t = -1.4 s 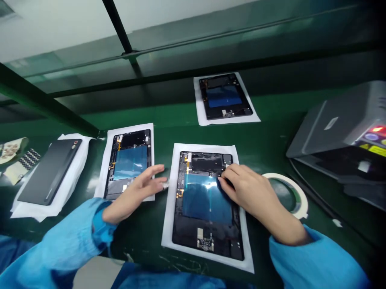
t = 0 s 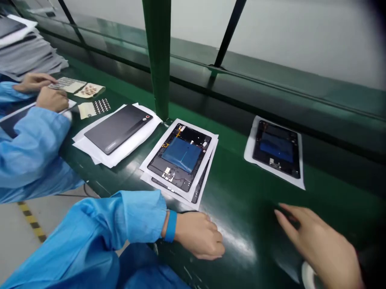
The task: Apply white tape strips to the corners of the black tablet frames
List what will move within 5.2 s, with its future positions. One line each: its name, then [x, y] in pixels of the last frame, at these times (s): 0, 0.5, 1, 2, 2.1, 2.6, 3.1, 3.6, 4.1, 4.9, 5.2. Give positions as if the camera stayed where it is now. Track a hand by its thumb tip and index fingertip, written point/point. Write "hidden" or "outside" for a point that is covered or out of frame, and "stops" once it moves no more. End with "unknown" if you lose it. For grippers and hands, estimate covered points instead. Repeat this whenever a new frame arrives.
open black tablet frame on white sheet: [277, 149] [265, 142] [269, 178] [269, 231] [272, 234] stops
white tape strip: hidden hidden hidden outside outside outside outside [314, 220] [316, 225] [318, 233] [315, 233]
left hand: [221, 256]/[209, 246] [216, 257]/[208, 246] [219, 253]/[206, 243] [245, 284]/[251, 266] [245, 268]/[255, 266] [256, 276]/[258, 280] outside [290, 273]/[276, 265] [307, 229]/[292, 227] [307, 223]/[295, 226] [304, 223]/[293, 226]
right hand: [275, 212]/[278, 208] [260, 162]/[268, 164] [267, 231]/[261, 238] [319, 236]/[309, 211] [324, 237]/[316, 214] outside outside [316, 228]/[309, 221] [319, 242]/[311, 229] [317, 241]/[309, 227] [311, 240]/[306, 226]

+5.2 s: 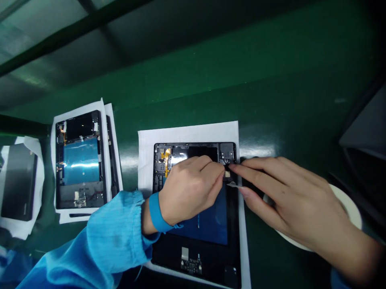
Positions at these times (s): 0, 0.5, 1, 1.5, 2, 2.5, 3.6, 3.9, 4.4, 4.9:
white tape strip: [232, 184] hidden hidden hidden [229, 171] [225, 166] hidden hidden [224, 169] [225, 166]
right hand: [240, 186]/[232, 169] [233, 189]/[227, 167] [233, 191]/[229, 169] [233, 191]/[229, 171] [238, 175]/[236, 161] [232, 169]/[234, 164] [231, 171]/[229, 166] [232, 176]/[227, 172] [233, 187]/[227, 166] [234, 188]/[226, 175]

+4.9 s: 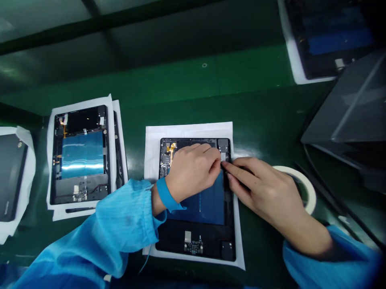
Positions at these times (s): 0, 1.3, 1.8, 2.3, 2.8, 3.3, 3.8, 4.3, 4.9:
open black tablet frame on white sheet: [195, 197] [195, 197] [195, 197] [195, 197] [195, 197] [195, 197] [195, 197] [193, 208] [30, 172]
white tape strip: [223, 157] [223, 157] [223, 157] [223, 157] [223, 157] [223, 157] [223, 157] [223, 157] [75, 95]
white tape strip: hidden outside [163, 172] [163, 149] [163, 149] [160, 151] [162, 157] [164, 162] outside
left hand: [217, 160]/[214, 165] [193, 268]/[192, 246] [187, 238]/[180, 237] [176, 179]/[171, 154] [176, 177]/[172, 154] [176, 176]/[170, 157] [169, 171]/[167, 158] [151, 186]/[156, 187] outside
right hand: [230, 176]/[224, 166] outside [181, 168]/[178, 160] [177, 150]/[175, 145] [179, 151]/[177, 146] [175, 153]/[174, 148] [180, 164]/[170, 154] [208, 180]/[220, 182] [212, 187]/[210, 178]

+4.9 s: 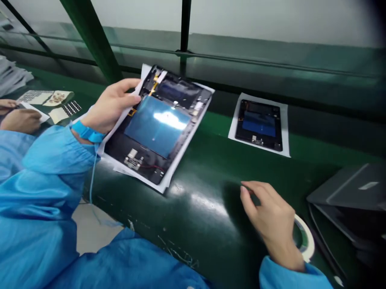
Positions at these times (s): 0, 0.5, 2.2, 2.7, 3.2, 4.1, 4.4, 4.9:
open black tablet frame on white sheet: [158, 127] [152, 136] stops
open black tablet frame on white sheet: [260, 124] [260, 124] [221, 201] [224, 205] stops
white tape strip: [198, 107] [176, 123] stops
white tape strip: [161, 77] [154, 111] stops
white tape strip: outside outside outside outside [275, 231] [220, 162] [219, 161] [214, 161]
left hand: [145, 100]/[149, 86] [173, 175]/[174, 174] [197, 246]/[198, 234] [208, 238]/[209, 238] [212, 205]/[206, 192] [213, 182]/[217, 165] [213, 181]/[216, 165] [211, 181]/[210, 169]
right hand: [242, 189]/[241, 184] [242, 156]/[247, 152] [221, 248]/[212, 254] outside [287, 246]/[283, 242] [222, 164]/[222, 161] [221, 164]/[221, 162] [216, 167]/[217, 165]

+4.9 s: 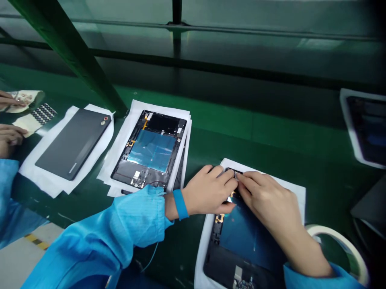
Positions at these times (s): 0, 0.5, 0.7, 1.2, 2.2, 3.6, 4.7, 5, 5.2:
white tape strip: [236, 175] [240, 175] [241, 175] [245, 174] stops
white tape strip: outside outside outside outside [290, 208] [288, 220] [294, 202] stops
left hand: [235, 202]/[231, 183] [235, 197]/[240, 173] [238, 198]/[241, 173] [244, 190]/[245, 174] [291, 211]/[275, 204] [292, 205]/[281, 204] [287, 210]/[280, 207] stops
right hand: [240, 182]/[238, 178] [250, 193]/[240, 178] [291, 261]/[275, 238] outside [309, 219]/[300, 206] [302, 223]/[296, 207] [297, 206]/[302, 196] stops

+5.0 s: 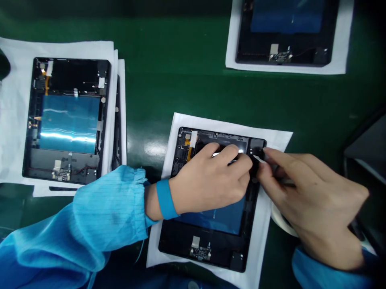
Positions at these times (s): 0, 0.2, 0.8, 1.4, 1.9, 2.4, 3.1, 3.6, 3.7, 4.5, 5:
white tape strip: [258, 158] [256, 159] [254, 159] [254, 161] hidden hidden [257, 161] [257, 161] [257, 161] [257, 161] [251, 172]
left hand: [242, 173]/[237, 171] [242, 173]/[238, 171] [243, 173]/[238, 171] [244, 174]/[240, 170] [242, 173]/[240, 166] [245, 176]/[243, 164] [164, 214]/[173, 183] [249, 164]/[245, 156] [248, 161]/[246, 155] [205, 169]/[202, 144] [179, 198]/[175, 200]
right hand: [263, 165]/[267, 152] [261, 165]/[264, 152] [258, 164]/[264, 151] [257, 165]/[259, 159] [255, 174]/[253, 161] [254, 178]/[251, 166] [263, 185]/[254, 168] [263, 189]/[262, 181] [264, 189]/[261, 182] [269, 191]/[260, 180] [254, 197]/[257, 184]

